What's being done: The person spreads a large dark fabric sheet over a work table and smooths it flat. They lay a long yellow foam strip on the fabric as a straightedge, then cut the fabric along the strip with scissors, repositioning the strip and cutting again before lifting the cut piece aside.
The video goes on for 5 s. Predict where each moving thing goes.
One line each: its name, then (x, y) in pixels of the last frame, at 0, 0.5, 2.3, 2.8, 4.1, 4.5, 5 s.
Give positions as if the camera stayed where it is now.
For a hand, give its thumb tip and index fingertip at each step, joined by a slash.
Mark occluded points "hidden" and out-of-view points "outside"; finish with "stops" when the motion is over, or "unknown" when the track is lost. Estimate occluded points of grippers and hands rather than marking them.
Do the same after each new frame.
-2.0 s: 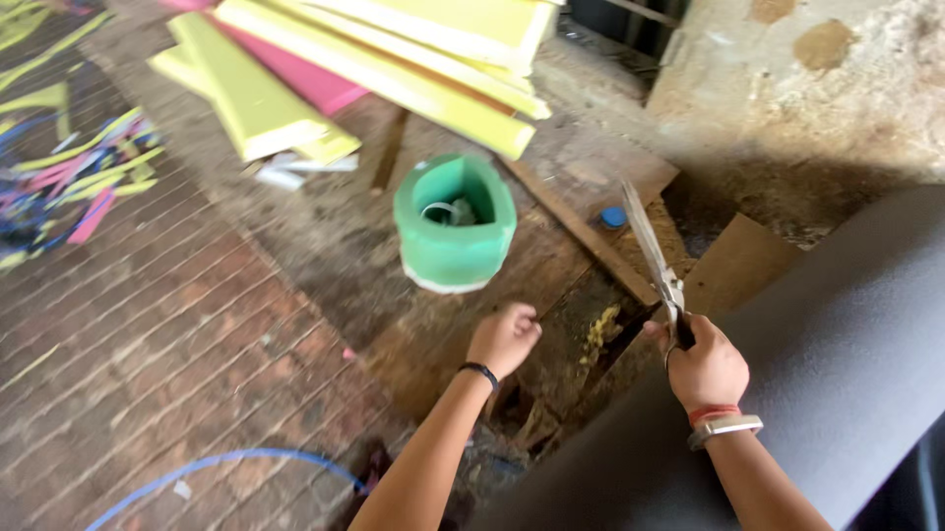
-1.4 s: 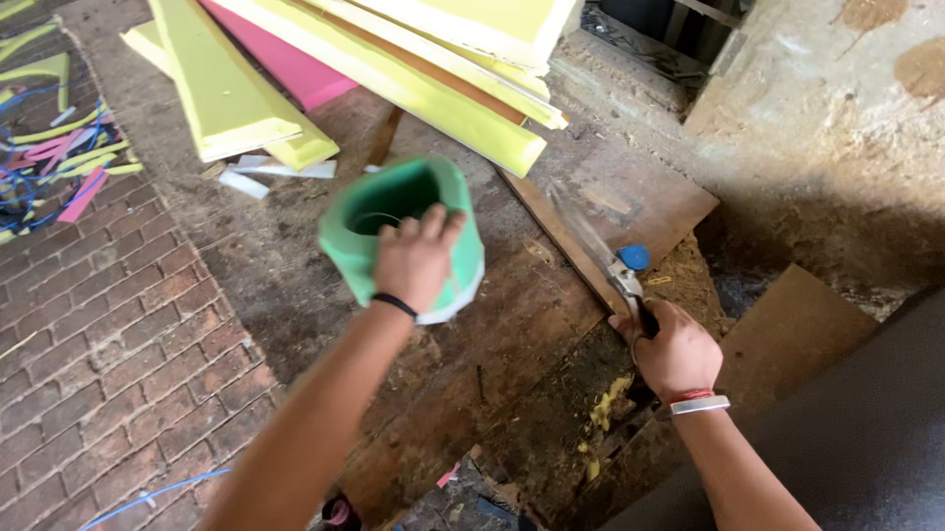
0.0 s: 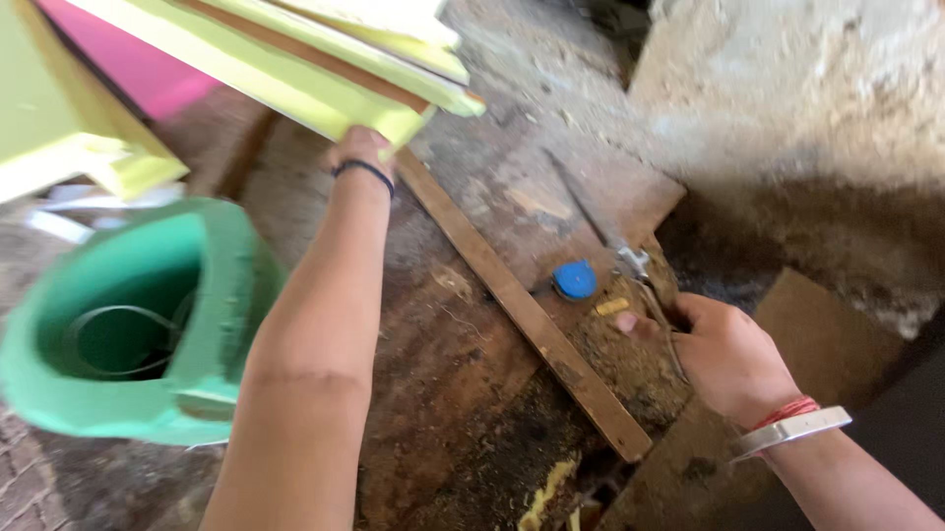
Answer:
long yellow foam strip with wood backing: (258, 66) (388, 226) hidden hidden outside outside outside
left hand: (375, 114)/(357, 117) (542, 393)/(547, 373) unknown

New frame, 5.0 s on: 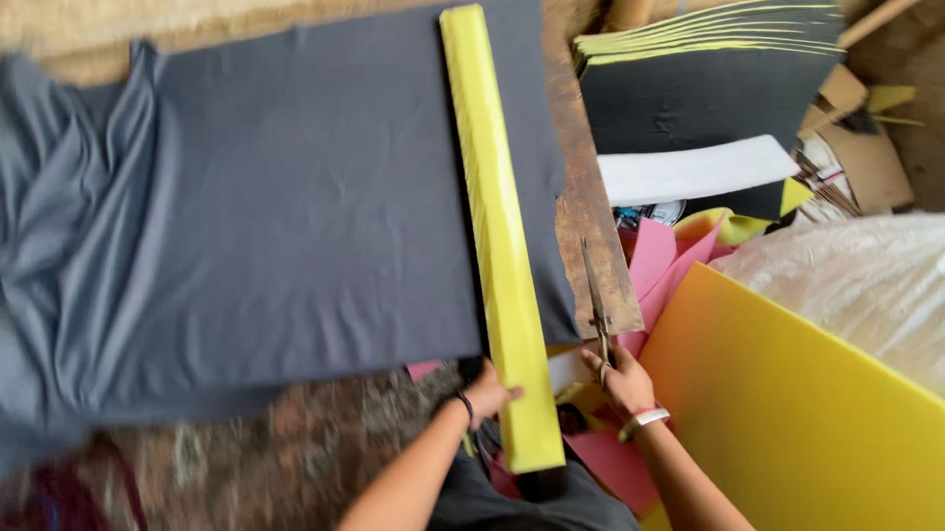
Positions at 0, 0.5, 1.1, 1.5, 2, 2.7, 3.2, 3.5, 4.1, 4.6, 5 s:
large metal scissors: (600, 316) (602, 357) (575, 315) (579, 337) (566, 312) (557, 266) (548, 189) (548, 175) (533, 121) (526, 104) (526, 83)
long yellow foam strip with wood backing: (501, 236) (496, 254) (495, 254) (490, 150) stops
large dark gray fabric sheet: (288, 221) (288, 221) (288, 221) (288, 221) (338, 133) (344, 111) (342, 80) (343, 58) (344, 20) outside (300, 210)
narrow dark fabric scrap: hidden hidden hidden hidden hidden hidden (606, 154) (557, 133) (556, 91) (551, 63) (517, 10)
left hand: (523, 389)/(489, 357) (519, 377)/(491, 357) (487, 337)/(482, 320) (537, 244)/(569, 240) (544, 220)/(548, 229) (565, 222)/(568, 222) (594, 187)/(595, 193) (613, 171)/(618, 176) (639, 149)/(642, 149) (639, 135)/(648, 135) (481, 85)/(474, 53)
right hand: (584, 355)/(600, 365) (599, 393)/(613, 403) (569, 347)/(590, 349) (572, 372)/(598, 382) (546, 342)/(579, 358) (540, 277)/(561, 305) (544, 231)/(557, 248) (547, 214)/(560, 231) (521, 153)/(540, 176) (514, 123)/(532, 149) (515, 101)/(534, 127)

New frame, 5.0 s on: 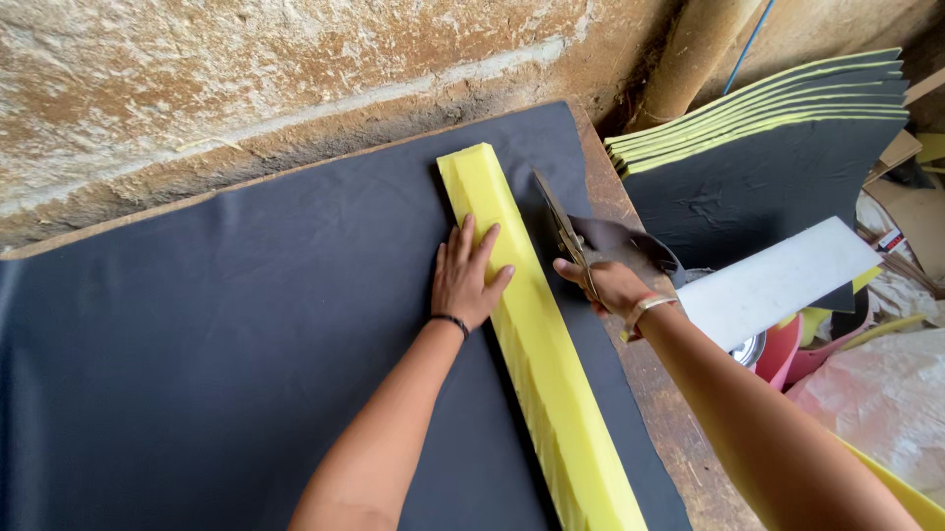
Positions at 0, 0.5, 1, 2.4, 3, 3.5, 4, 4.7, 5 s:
large metal scissors: (569, 236) (548, 199) (536, 167) (615, 382) (604, 355) (675, 450) outside outside outside
long yellow foam strip with wood backing: (539, 339) (539, 339) (539, 339) (544, 356) (553, 379) (564, 441) outside outside (595, 519)
left hand: (513, 261)/(495, 216) (513, 267)/(497, 221) (513, 265)/(496, 219) (508, 289)/(468, 237) (550, 398)/(504, 343) (540, 403)/(500, 354) outside outside outside
right hand: (558, 264)/(589, 296) (536, 235)/(574, 259) (520, 196)/(560, 223) (588, 434)/(626, 434) (567, 411)/(610, 416) (651, 502)/(688, 505) outside outside outside

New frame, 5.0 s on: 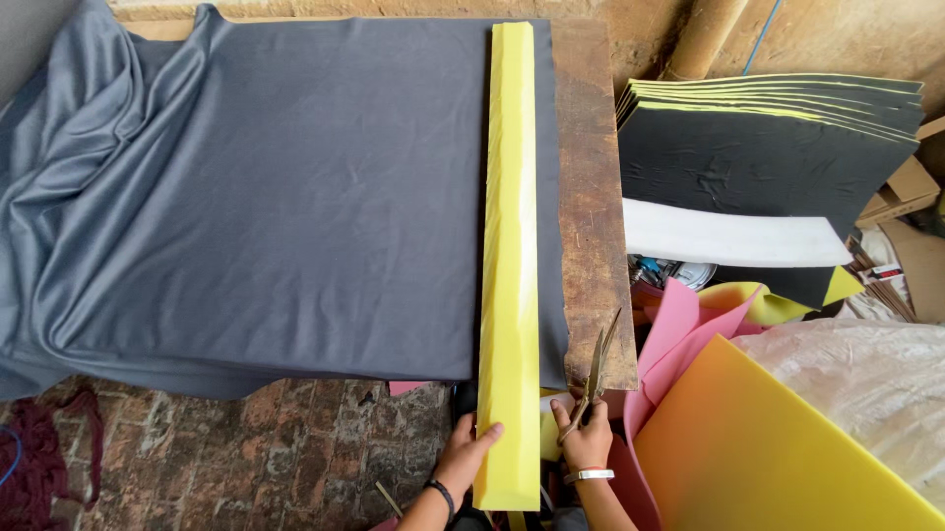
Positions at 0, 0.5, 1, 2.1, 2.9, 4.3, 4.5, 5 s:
large metal scissors: (594, 381) (579, 376) (593, 384) (596, 373) (577, 494) outside (442, 518) (440, 460)
long yellow foam strip with wood backing: (509, 265) (498, 325) stops
large dark gray fabric sheet: (288, 207) (288, 207) (288, 207) (388, 365) (396, 378) (312, 348) (280, 353) (257, 313)
left hand: (495, 427)/(491, 418) (434, 513)/(438, 511) (503, 521)/(504, 519) (514, 507)/(512, 495) (519, 510)/(526, 507) outside outside outside
right hand: (556, 405)/(581, 401) (548, 397)/(566, 391) (539, 387)/(570, 375) (613, 439)/(623, 438) outside/(646, 517) outside outside (414, 498)/(426, 516)

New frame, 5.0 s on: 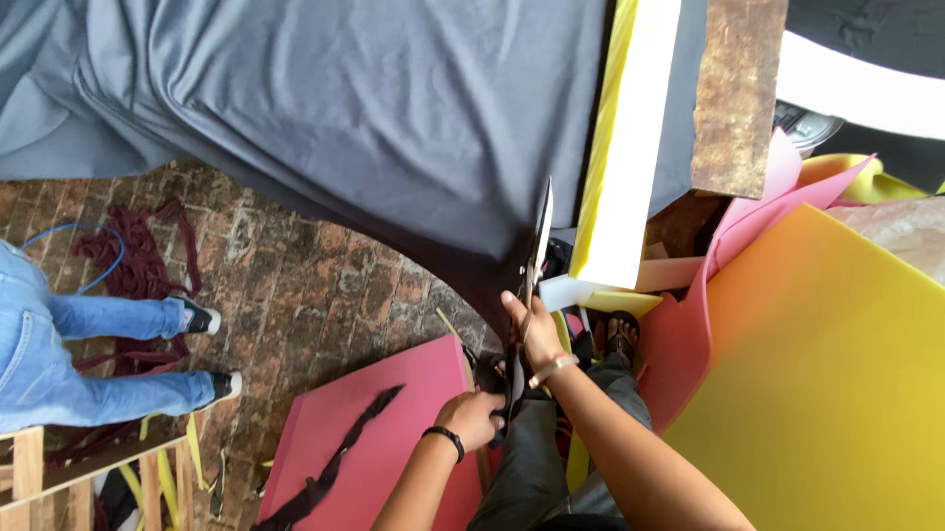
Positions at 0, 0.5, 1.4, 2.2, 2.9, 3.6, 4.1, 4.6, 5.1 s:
large metal scissors: (533, 265) (540, 219) (551, 151) (570, 124) (578, 52) outside outside outside outside
large dark gray fabric sheet: (354, 103) (333, 72) (350, 31) (367, 9) stops
left hand: (500, 421)/(500, 414) (508, 411)/(500, 404) (483, 177)/(490, 167) (477, 155)/(505, 125) (519, 59)/outside (527, 17)/outside outside outside outside
right hand: (506, 294)/(514, 313) (516, 231)/(526, 259) (523, 184)/(530, 211) (541, 142)/(548, 176) (545, 82)/(552, 119) (555, 27)/(561, 61) outside/(573, 14) outside outside

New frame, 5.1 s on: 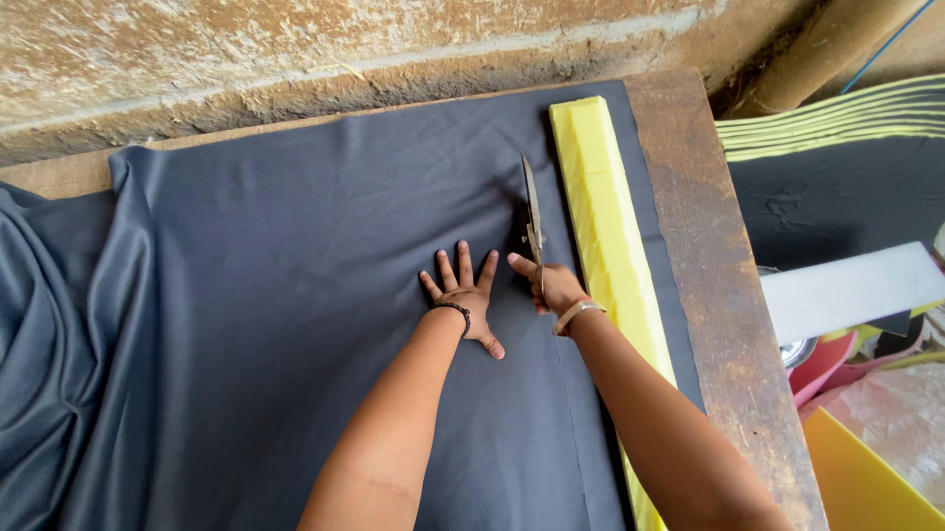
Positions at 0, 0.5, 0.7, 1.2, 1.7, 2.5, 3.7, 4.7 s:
large metal scissors: (533, 232) (528, 199) (528, 173) (518, 137) (503, 117) (464, 298) (440, 397) (440, 397)
long yellow foam strip with wood backing: (623, 288) (623, 288) (623, 288) (623, 288) (623, 288) (623, 288) (656, 475) outside
long dark gray fabric panel: hidden hidden hidden (568, 327) (568, 327) (568, 327) (568, 327) outside
left hand: (499, 362)/(491, 250) (499, 359)/(490, 249) (499, 357)/(490, 248) (497, 355)/(489, 245) (493, 349)/(486, 240) (444, 381)/(417, 339) outside outside
right hand: (511, 265)/(529, 294) (507, 218)/(529, 246) (506, 203)/(534, 225) (495, 155)/(519, 178) (484, 143)/(498, 167) (456, 338)/(475, 351) outside outside

